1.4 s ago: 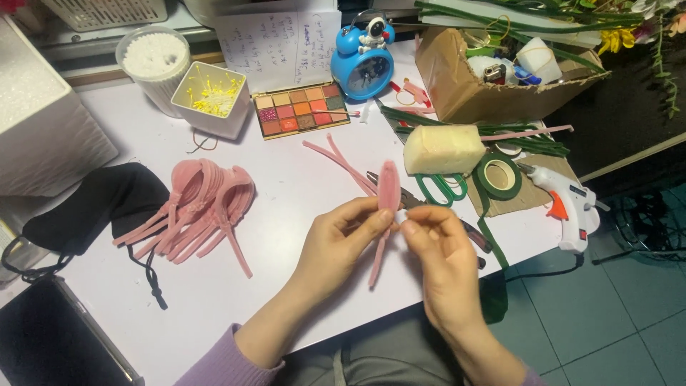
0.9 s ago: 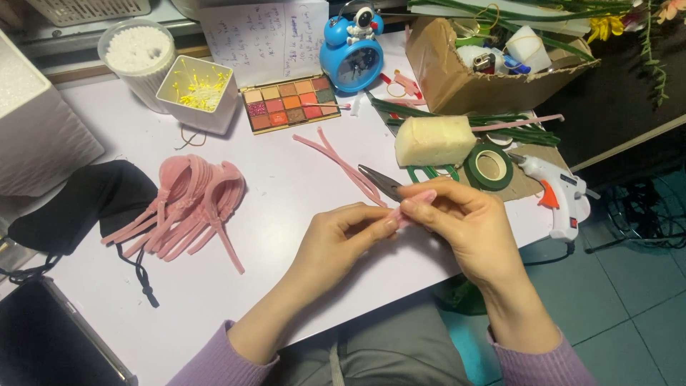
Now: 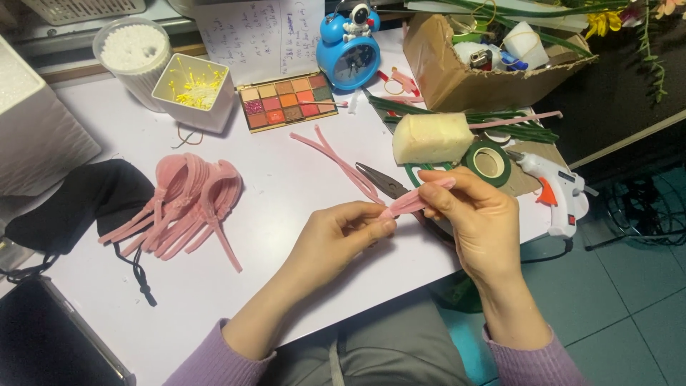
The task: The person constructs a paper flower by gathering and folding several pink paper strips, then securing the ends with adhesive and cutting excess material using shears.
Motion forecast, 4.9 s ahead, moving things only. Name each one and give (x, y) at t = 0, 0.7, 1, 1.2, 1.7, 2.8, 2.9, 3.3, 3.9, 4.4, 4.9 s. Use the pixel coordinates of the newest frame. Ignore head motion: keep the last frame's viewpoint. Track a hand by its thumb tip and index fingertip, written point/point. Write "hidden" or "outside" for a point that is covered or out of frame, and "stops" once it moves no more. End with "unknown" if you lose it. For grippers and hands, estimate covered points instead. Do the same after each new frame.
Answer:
pink pipe-cleaner petal with stem: (401, 207) (398, 205) (395, 204) (392, 205) (394, 205) (409, 205) (407, 206) (407, 210) (410, 223) (403, 217) (401, 211)
left hand: (395, 228)/(389, 214) (388, 221)/(398, 225) (389, 219)/(394, 218) (391, 218)/(388, 215) (387, 217)/(384, 215) (396, 235)/(396, 220) (396, 234)/(396, 222) (395, 237)/(396, 229) (399, 247)/(407, 242) (400, 246)/(400, 229) (393, 235)/(391, 226)
right hand: (424, 186)/(426, 170) (390, 210)/(399, 182) (397, 211)/(405, 180) (389, 212)/(397, 182) (388, 211)/(392, 192) (404, 199)/(414, 176) (404, 200)/(414, 175) (403, 208)/(409, 183) (410, 223)/(412, 183) (405, 210)/(410, 185) (394, 216)/(404, 181)

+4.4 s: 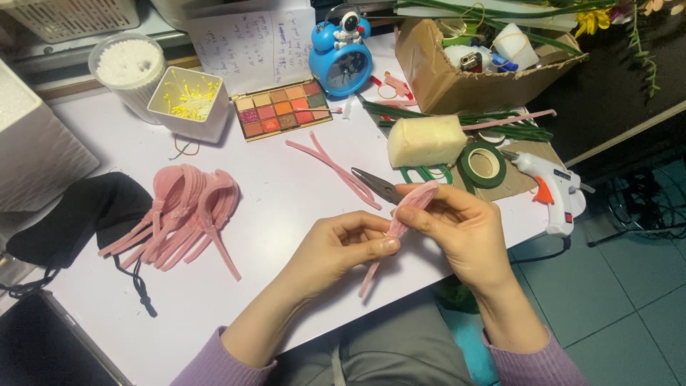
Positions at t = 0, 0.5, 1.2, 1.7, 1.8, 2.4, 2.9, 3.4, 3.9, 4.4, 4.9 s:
pink pipe-cleaner petal with stem: (400, 220) (397, 214) (398, 214) (389, 216) (389, 216) (392, 218) (387, 209) (383, 207) (391, 214) (393, 211) (378, 198)
left hand: (397, 249)/(397, 232) (390, 238)/(389, 229) (395, 234)/(399, 228) (390, 235)/(391, 241) (390, 235)/(392, 242) (394, 235)/(394, 244) (387, 227)/(395, 218) (383, 225)/(390, 226) (388, 230)/(398, 236) (388, 227)/(397, 232) (376, 211)/(387, 212)
right hand: (402, 213)/(406, 188) (391, 219)/(399, 184) (404, 208)/(415, 185) (381, 218)/(390, 201) (383, 214)/(391, 202) (407, 187)/(413, 190) (396, 197)/(395, 195) (378, 210)/(386, 195) (396, 194)/(393, 196) (405, 185)/(399, 185) (389, 197)/(396, 178)

